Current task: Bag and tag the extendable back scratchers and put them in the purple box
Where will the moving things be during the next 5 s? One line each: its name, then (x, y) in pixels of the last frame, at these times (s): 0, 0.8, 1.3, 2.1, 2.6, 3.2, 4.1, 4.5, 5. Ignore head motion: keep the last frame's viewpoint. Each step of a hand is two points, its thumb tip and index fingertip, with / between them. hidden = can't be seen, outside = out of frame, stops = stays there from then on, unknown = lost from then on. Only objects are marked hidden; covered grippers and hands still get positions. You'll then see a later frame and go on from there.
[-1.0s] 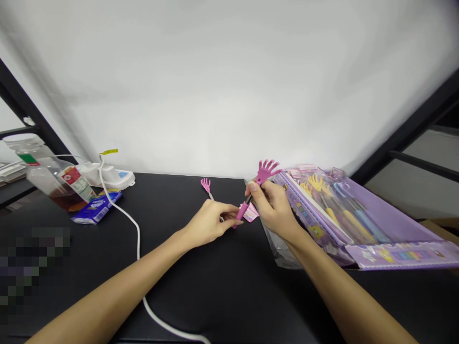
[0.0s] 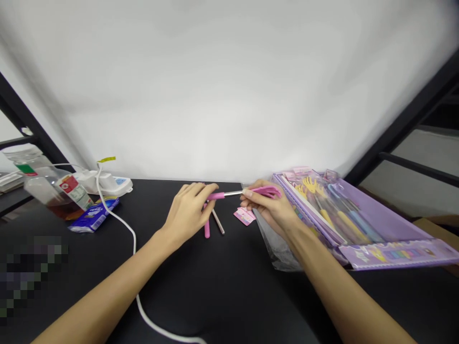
pink extendable back scratcher: (234, 193) (238, 186) (260, 185) (208, 191) (234, 191) (235, 188) (239, 194) (248, 184) (261, 183)
left hand: (212, 197)/(218, 190) (204, 194)/(204, 195) (193, 192)/(194, 193) (203, 192)/(214, 185) (208, 193)/(215, 190) (207, 191)/(211, 185) (220, 197)/(219, 192) (199, 189)/(197, 189) (191, 184)/(193, 188)
right hand: (245, 190)/(248, 192) (262, 175)/(266, 181) (274, 170)/(275, 180) (273, 172)/(261, 187) (345, 166)/(317, 178) (307, 175)/(289, 185) (248, 183)/(236, 194) (313, 169)/(305, 183) (363, 170)/(340, 183)

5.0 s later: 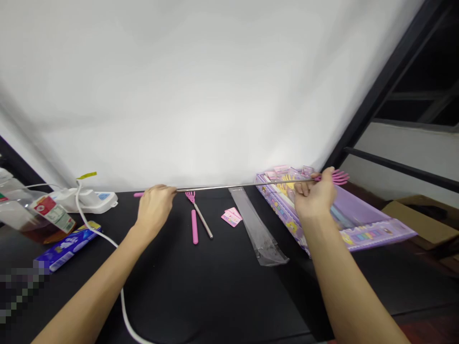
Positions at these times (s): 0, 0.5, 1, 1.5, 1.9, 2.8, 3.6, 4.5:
pink extendable back scratcher: (242, 185) (241, 186) (237, 185) (224, 192) (232, 190) (216, 199) (212, 194) (212, 195)
clear plastic sleeve bag: (255, 227) (255, 227) (255, 227) (255, 227) (255, 227) (255, 227) (255, 227) (239, 210)
left hand: (177, 193)/(179, 197) (184, 194)/(188, 194) (183, 194)/(182, 197) (203, 198)/(202, 198) (195, 197)/(195, 195) (204, 204)/(203, 202) (206, 206)/(208, 205) (212, 203)/(217, 203)
right hand: (327, 165)/(310, 178) (332, 162)/(312, 175) (331, 160)/(306, 174) (290, 163)/(267, 180) (300, 164)/(281, 181) (227, 189)/(216, 198) (247, 174)/(245, 178) (230, 199)/(231, 198)

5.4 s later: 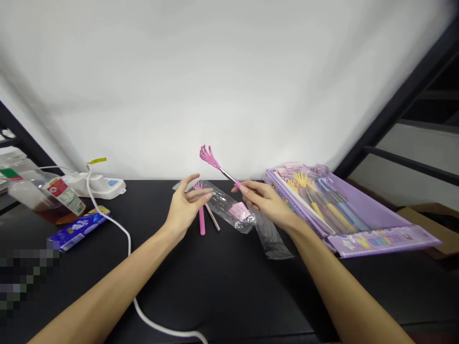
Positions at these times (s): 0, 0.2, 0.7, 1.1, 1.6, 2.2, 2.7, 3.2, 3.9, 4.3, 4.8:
pink extendable back scratcher: (231, 179) (240, 199) (250, 209) (244, 199) (208, 195) (196, 193) (196, 189) (200, 193) (199, 190) (212, 213) (221, 263)
clear plastic sleeve bag: (219, 203) (209, 207) (193, 192) (191, 193) (200, 192) (191, 189) (190, 187) (196, 193) (195, 188) (209, 209) (225, 262)
left hand: (215, 195)/(201, 176) (204, 187)/(196, 176) (207, 192)/(189, 167) (209, 193)/(193, 170) (216, 193)/(206, 175) (209, 187)/(201, 176) (217, 195)/(212, 179) (217, 197)/(213, 180) (221, 200)/(216, 194) (208, 190)/(206, 175) (227, 229)/(223, 206)
right hand: (239, 188)/(234, 194) (244, 202)/(244, 208) (252, 211)/(255, 215) (249, 202)/(249, 205) (224, 212)/(234, 206) (229, 214)/(240, 204) (225, 217)/(233, 205) (225, 227)/(225, 221) (226, 210)/(232, 208) (232, 237)/(240, 230) (237, 217)/(240, 209)

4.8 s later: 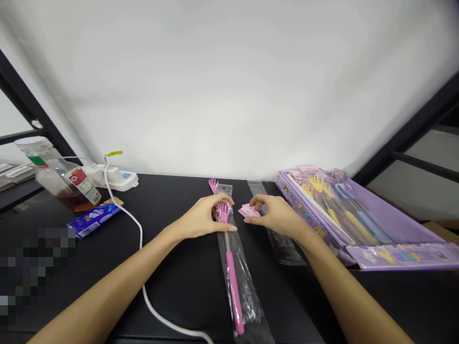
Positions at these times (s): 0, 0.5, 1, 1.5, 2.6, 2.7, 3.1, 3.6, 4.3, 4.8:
pink extendable back scratcher: (230, 263) (231, 266) (233, 269) (234, 272) (235, 277) stops
clear plastic sleeve bag: (237, 263) (239, 266) (239, 267) (239, 269) (238, 271) (239, 272) stops
small pink label tag: (249, 211) (249, 212) (248, 213) (249, 198) (226, 203) (228, 202) (227, 203) (225, 204) (226, 207) (229, 206)
left hand: (238, 229)/(235, 205) (230, 205)/(235, 199) (230, 205)/(228, 200) (227, 196)/(227, 192) unknown
right hand: (247, 218)/(250, 209) (246, 221)/(249, 208) (247, 219)/(247, 206) (244, 200)/(246, 200) (240, 203)/(231, 201) (241, 202)/(233, 202) (242, 205)/(231, 203) (236, 215)/(221, 207) (236, 213)/(233, 214) (230, 217)/(235, 217)

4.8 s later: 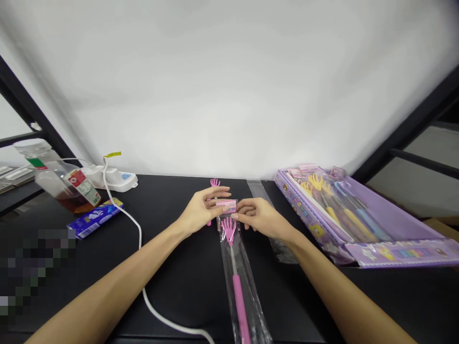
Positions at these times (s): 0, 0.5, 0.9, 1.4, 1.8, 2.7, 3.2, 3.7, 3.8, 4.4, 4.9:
pink extendable back scratcher: (236, 277) (241, 259) (311, 199) (345, 211) (357, 210) (343, 214) stops
pink claw on telescopic metal rod: (217, 205) (217, 205) (217, 205) (217, 205) (217, 205) (230, 214) (265, 188) (258, 197) (254, 201) (235, 196) (235, 200)
pink handle grip: (209, 223) (209, 223) (209, 223) (209, 223) (209, 223) (208, 206) (217, 199) (221, 202) (223, 204) (210, 197) (211, 197)
clear plastic sleeve bag: (240, 272) (246, 259) (313, 199) (347, 210) (358, 209) (343, 211) stops
small pink label tag: (227, 205) (226, 185) (270, 140) (328, 165) (325, 167) (317, 168) stops
left hand: (232, 209)/(230, 189) (233, 202)/(223, 176) (266, 164)/(253, 144) (343, 215)/(332, 209) (287, 185)/(285, 184) (205, 209)/(211, 204) (221, 202)/(225, 198) (223, 206)/(226, 202) (224, 208)/(226, 203) (211, 195)/(210, 195) (211, 198)/(212, 196)
right hand: (229, 216)/(234, 216) (233, 213)/(235, 212) (287, 180)/(283, 180) (331, 194)/(336, 185) (313, 176)/(313, 175) (233, 222)/(229, 209) (256, 169)/(254, 188) (240, 187)/(250, 212) (235, 189)/(247, 214) (259, 171)/(256, 188) (241, 204)/(246, 214)

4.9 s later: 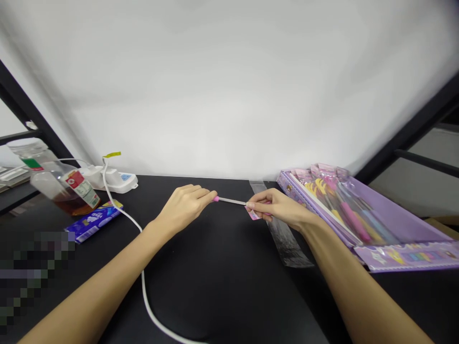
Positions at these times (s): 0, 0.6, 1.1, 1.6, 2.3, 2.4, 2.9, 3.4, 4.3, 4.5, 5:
pink claw on telescopic metal rod: (240, 203) (236, 207) (234, 205) (234, 181) (227, 194) (238, 186) (251, 187) (261, 186) (249, 191) (248, 192) (251, 190)
pink handle grip: (214, 199) (218, 208) (197, 205) (182, 211) (156, 222) (155, 207) (155, 204) (152, 201) (132, 199) (132, 198) (156, 194)
left hand: (214, 199)/(215, 197) (222, 211)/(217, 211) (223, 209)/(227, 203) (208, 195)/(205, 194) (212, 195)/(218, 191) (207, 192)/(212, 190) (215, 196)/(214, 197) (208, 194)/(211, 194) (219, 192)/(221, 199) (218, 191)/(220, 199) (222, 193)/(224, 188)
right hand: (246, 206)/(251, 216) (242, 208)/(243, 215) (240, 207)/(237, 208) (268, 176)/(270, 176) (268, 169)/(265, 182) (294, 161)/(288, 179) (293, 162)/(283, 180) (291, 162)/(282, 182) (343, 160)/(317, 183) (343, 166)/(321, 183) (310, 165)/(282, 188)

